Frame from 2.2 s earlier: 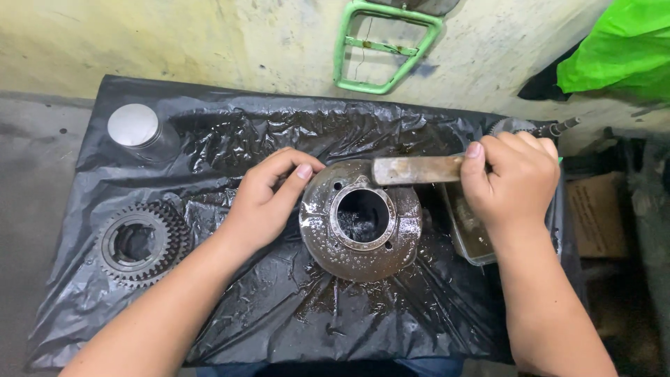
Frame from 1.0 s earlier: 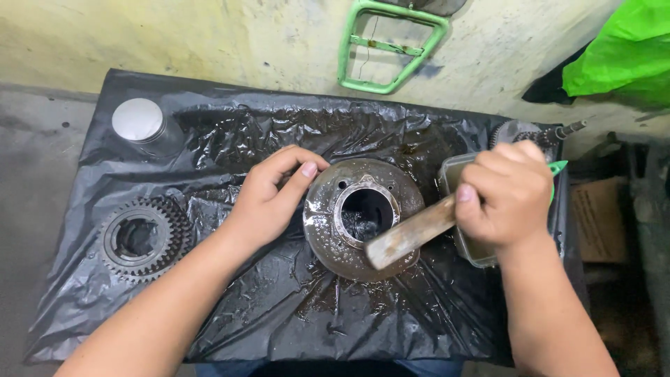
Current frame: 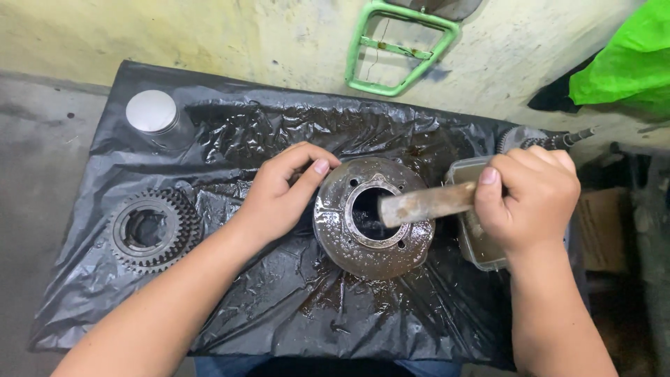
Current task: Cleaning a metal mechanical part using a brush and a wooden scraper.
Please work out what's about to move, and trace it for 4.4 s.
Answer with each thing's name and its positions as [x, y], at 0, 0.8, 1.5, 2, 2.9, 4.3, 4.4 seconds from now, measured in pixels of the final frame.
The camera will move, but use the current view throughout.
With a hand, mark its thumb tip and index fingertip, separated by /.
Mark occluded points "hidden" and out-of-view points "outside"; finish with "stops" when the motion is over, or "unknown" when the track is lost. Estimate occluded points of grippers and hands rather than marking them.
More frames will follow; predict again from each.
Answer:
wooden-handled wire brush: [446, 200] [410, 207] [401, 268] [391, 262] [404, 244] [406, 171] [419, 170]
left hand: [325, 163]/[337, 167] [324, 162]/[336, 167] [324, 163]/[337, 167] [324, 163]/[336, 167] [284, 134]/[311, 141] stops
right hand: [488, 167]/[499, 195] [451, 238]/[430, 188] [448, 300]/[418, 260] [439, 301]/[410, 261] [456, 281]/[423, 242] [450, 200]/[420, 168] [469, 196]/[435, 163]

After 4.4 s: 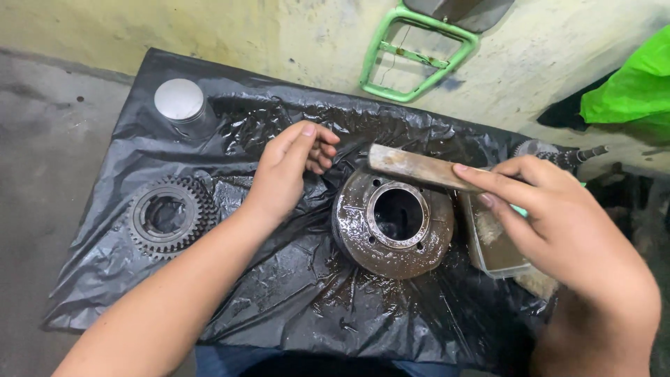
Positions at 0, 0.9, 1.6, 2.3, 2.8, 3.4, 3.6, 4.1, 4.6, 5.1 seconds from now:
wooden-handled wire brush: [442, 174] [418, 173] [454, 180] [474, 187] [471, 187] [437, 184] [425, 178] [431, 176] [426, 176] [418, 177]
left hand: [311, 128]/[334, 142] [322, 136]/[343, 150] [323, 137]/[345, 152] [325, 139]/[345, 155] [328, 141]/[348, 156] [329, 142]/[348, 157] [328, 142]/[347, 155] [327, 140]/[347, 153] stops
right hand: [489, 202]/[458, 168] [467, 200]/[435, 171] [506, 207]/[476, 178] [519, 215]/[495, 184] [519, 215]/[492, 185] [477, 212]/[456, 179] [474, 209]/[442, 177] [474, 205]/[449, 174] [466, 205]/[441, 173] [458, 206]/[437, 174]

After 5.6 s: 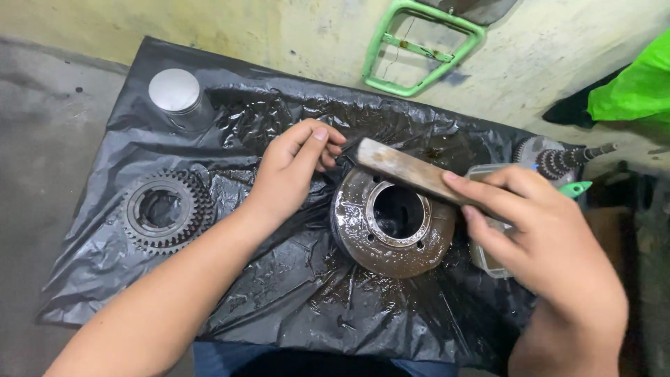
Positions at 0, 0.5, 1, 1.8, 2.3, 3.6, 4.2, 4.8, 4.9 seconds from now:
wooden-handled wire brush: [429, 178] [453, 172] [476, 173] [451, 179] [449, 174] [478, 184] [462, 186] [449, 176] [434, 171]
right hand: [469, 214]/[449, 180] [494, 203]/[469, 171] [518, 208]/[498, 172] [494, 212]/[471, 180] [492, 204]/[466, 173] [516, 216]/[496, 182] [500, 218]/[480, 186] [482, 208]/[466, 179] [470, 204]/[451, 172]

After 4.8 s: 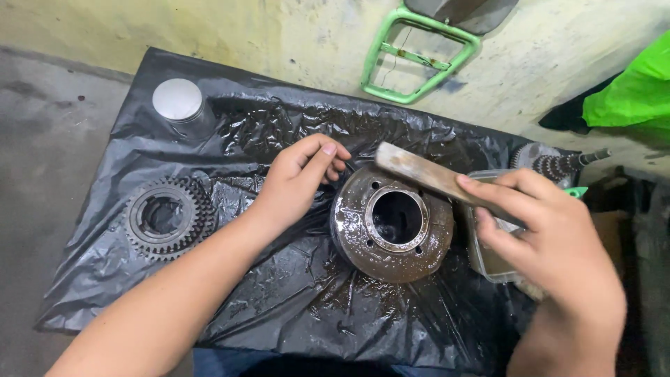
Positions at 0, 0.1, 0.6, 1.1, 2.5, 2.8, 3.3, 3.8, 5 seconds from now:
wooden-handled wire brush: [446, 182] [431, 178] [433, 183] [438, 186] [463, 186] [443, 185] [438, 177] [432, 177] [434, 184]
right hand: [479, 213]/[463, 185] [467, 209]/[448, 179] [467, 214]/[449, 185] [476, 214]/[460, 187] [502, 215]/[480, 184] [477, 215]/[460, 181] [473, 207]/[455, 176] [472, 206]/[449, 175] [475, 206]/[450, 182]

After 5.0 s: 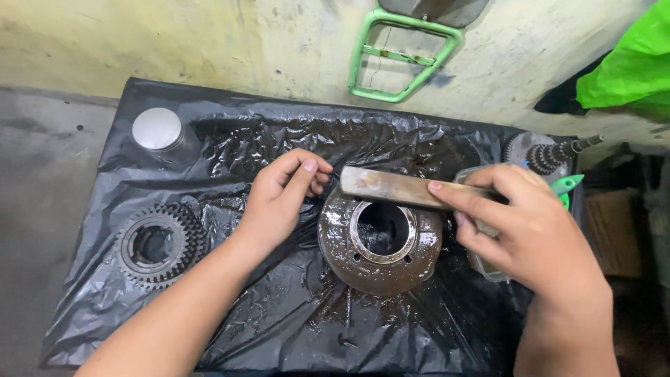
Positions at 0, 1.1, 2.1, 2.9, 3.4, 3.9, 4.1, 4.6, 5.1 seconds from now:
wooden-handled wire brush: [418, 192] [418, 196] [456, 192] [414, 191] [422, 192] [410, 193] [462, 193] [446, 195] [430, 189]
right hand: [462, 211]/[433, 189] [464, 218]/[439, 195] [500, 214]/[480, 191] [455, 213]/[434, 190] [467, 213]/[441, 190] [453, 216]/[428, 193] [508, 220]/[485, 196] [492, 221]/[467, 197] [471, 214]/[448, 191]

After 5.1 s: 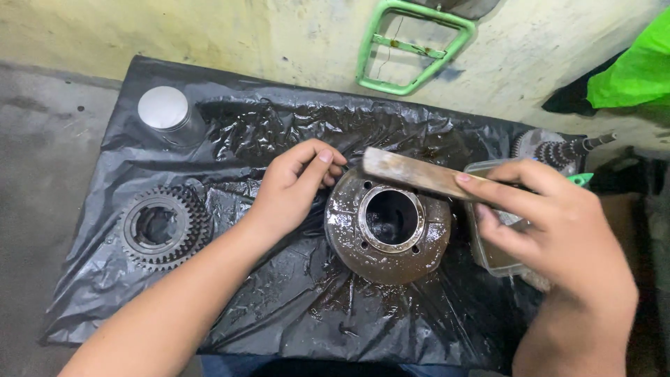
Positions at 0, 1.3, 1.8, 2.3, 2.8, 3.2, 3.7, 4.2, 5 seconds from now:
wooden-handled wire brush: [441, 180] [462, 184] [468, 182] [465, 182] [450, 185] [424, 180] [434, 181] [453, 183] [435, 181]
right hand: [482, 207]/[460, 182] [512, 210]/[483, 187] [508, 200]/[489, 182] [505, 201]/[486, 182] [493, 207]/[472, 183] [457, 208]/[444, 179] [462, 226]/[454, 179] [491, 216]/[472, 183] [473, 223]/[457, 182]

